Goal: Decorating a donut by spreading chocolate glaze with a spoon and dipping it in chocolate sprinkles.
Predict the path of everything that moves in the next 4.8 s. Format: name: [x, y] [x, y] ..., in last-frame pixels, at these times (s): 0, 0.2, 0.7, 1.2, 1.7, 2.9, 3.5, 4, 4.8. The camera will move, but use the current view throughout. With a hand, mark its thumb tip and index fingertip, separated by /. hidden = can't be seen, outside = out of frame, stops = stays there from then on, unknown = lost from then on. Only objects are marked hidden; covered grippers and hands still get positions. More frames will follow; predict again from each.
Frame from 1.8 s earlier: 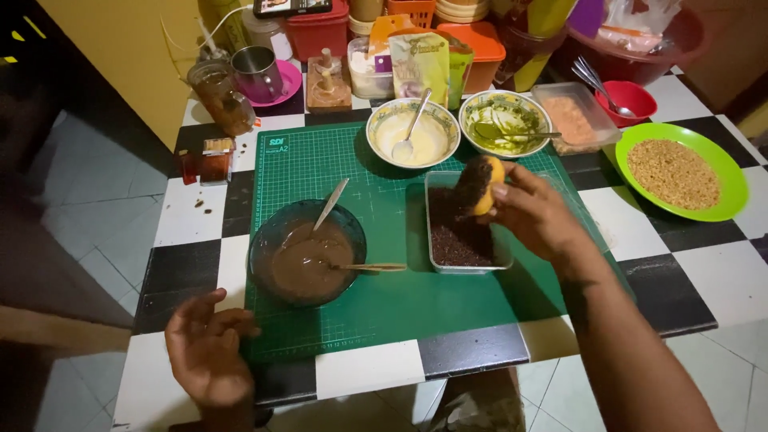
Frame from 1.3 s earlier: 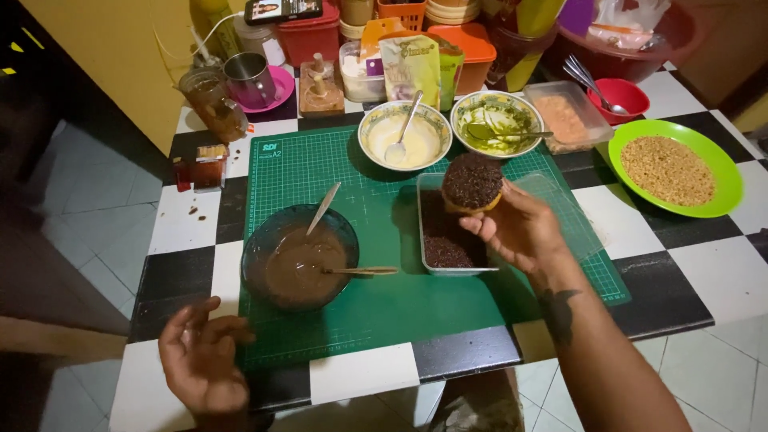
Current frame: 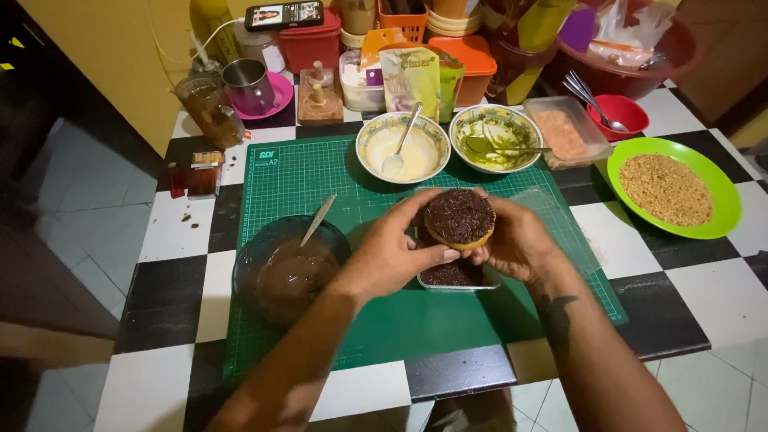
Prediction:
donut with chocolate sprinkles: [460, 218] [454, 215] [448, 214] [449, 216] [444, 213] [524, 117] outside outside hidden
left hand: [458, 259]/[443, 191] [452, 252]/[435, 189] [447, 251]/[427, 189] [450, 256]/[425, 191] [453, 254]/[427, 193] [537, 153]/[495, 91] outside outside unknown
right hand: [480, 186]/[455, 214] [486, 184]/[455, 208] [490, 194]/[454, 203] [490, 195]/[454, 203] [490, 213]/[459, 201] [578, 182]/[555, 180] outside outside unknown

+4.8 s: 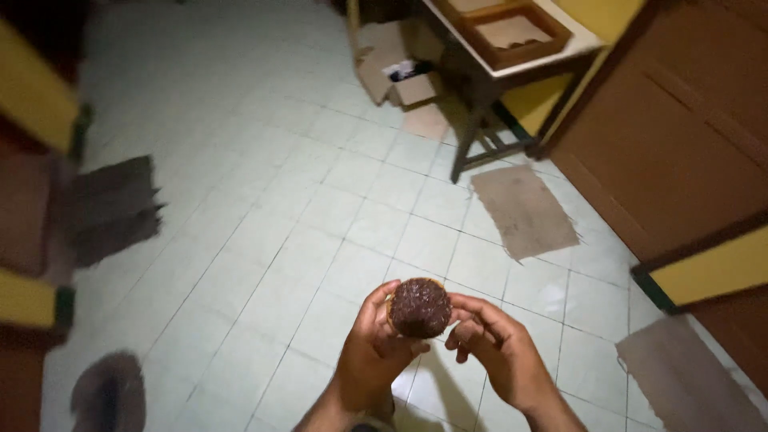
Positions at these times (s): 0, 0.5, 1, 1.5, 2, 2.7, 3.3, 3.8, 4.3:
donut with chocolate sprinkles: [419, 308] [482, 136] [527, 41] [523, 5] [507, 12] [498, 33] [493, 38] [488, 45] [487, 47]
left hand: [425, 346]/[399, 286] [483, 146]/[470, 124] [521, 51]/[513, 37] [516, 10]/[512, 2] [511, 6]/[490, 5] [503, 29]/[489, 35] [476, 70]/[464, 61] [485, 76]/[469, 79] [484, 76]/[467, 79]
right hand: [460, 325]/[444, 302] [509, 154]/[502, 145] [549, 48]/[539, 43] [540, 3]/[533, 6] [519, 18]/[512, 23] [508, 33]/[504, 39] [503, 31]/[493, 35] [503, 38]/[488, 42] [502, 38]/[485, 44]

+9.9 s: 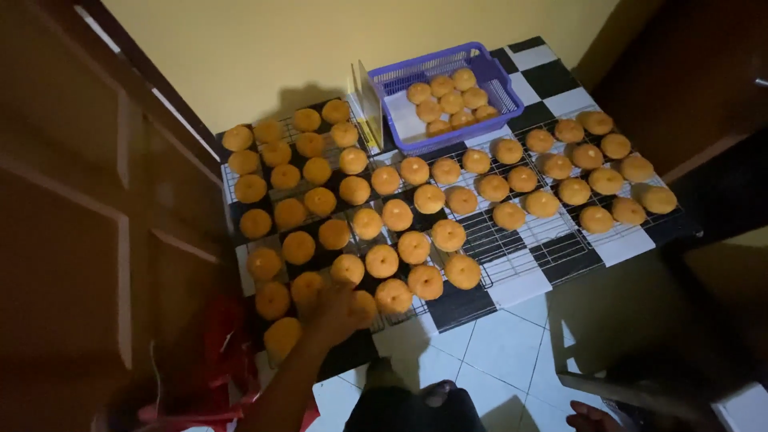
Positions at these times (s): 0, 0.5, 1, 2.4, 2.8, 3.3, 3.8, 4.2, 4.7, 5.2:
golden donut: [359, 308] [381, 289] [603, 335] outside outside outside outside outside outside outside
left hand: [358, 311]/[354, 294] [384, 287]/[377, 268] [605, 371]/[599, 303] outside outside outside outside outside outside outside

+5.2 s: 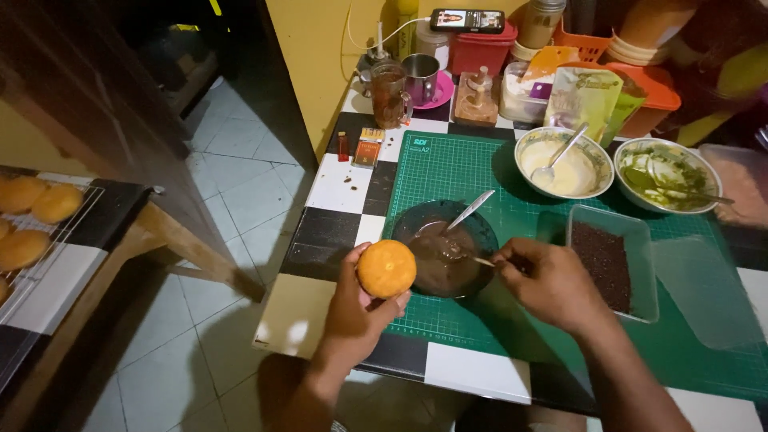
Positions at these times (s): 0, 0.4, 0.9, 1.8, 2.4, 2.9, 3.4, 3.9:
golden donut: [386, 269] [420, 263] [435, 268] [428, 275] [423, 275] stops
metal spoon coated in chocolate: [478, 259] [502, 237] [484, 256] [458, 290] [469, 271] [459, 293] [457, 292] [457, 284]
left hand: [406, 296]/[374, 248] [442, 290]/[407, 235] [455, 300]/[425, 240] [448, 306]/[416, 248] [445, 307]/[412, 251] [445, 311]/[409, 245] [442, 312]/[409, 251] [440, 315]/[406, 256]
right hand: [501, 266]/[496, 271] [542, 246]/[537, 258] [518, 279]/[510, 271] [503, 313]/[493, 309] [512, 301]/[499, 293] [498, 314]/[489, 312] [504, 318]/[489, 311] [506, 313]/[490, 308]

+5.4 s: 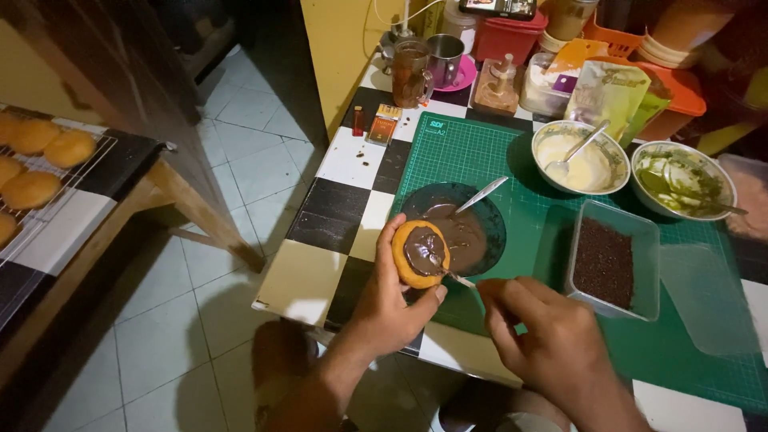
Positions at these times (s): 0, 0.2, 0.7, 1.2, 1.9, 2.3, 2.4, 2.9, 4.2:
left hand: [442, 291]/[404, 218] [441, 289]/[406, 224] [439, 287]/[399, 217] [439, 284]/[403, 230] [441, 283]/[405, 224] [440, 283]/[397, 230] [440, 284]/[398, 225] [436, 283]/[399, 227] [433, 277]/[403, 232]

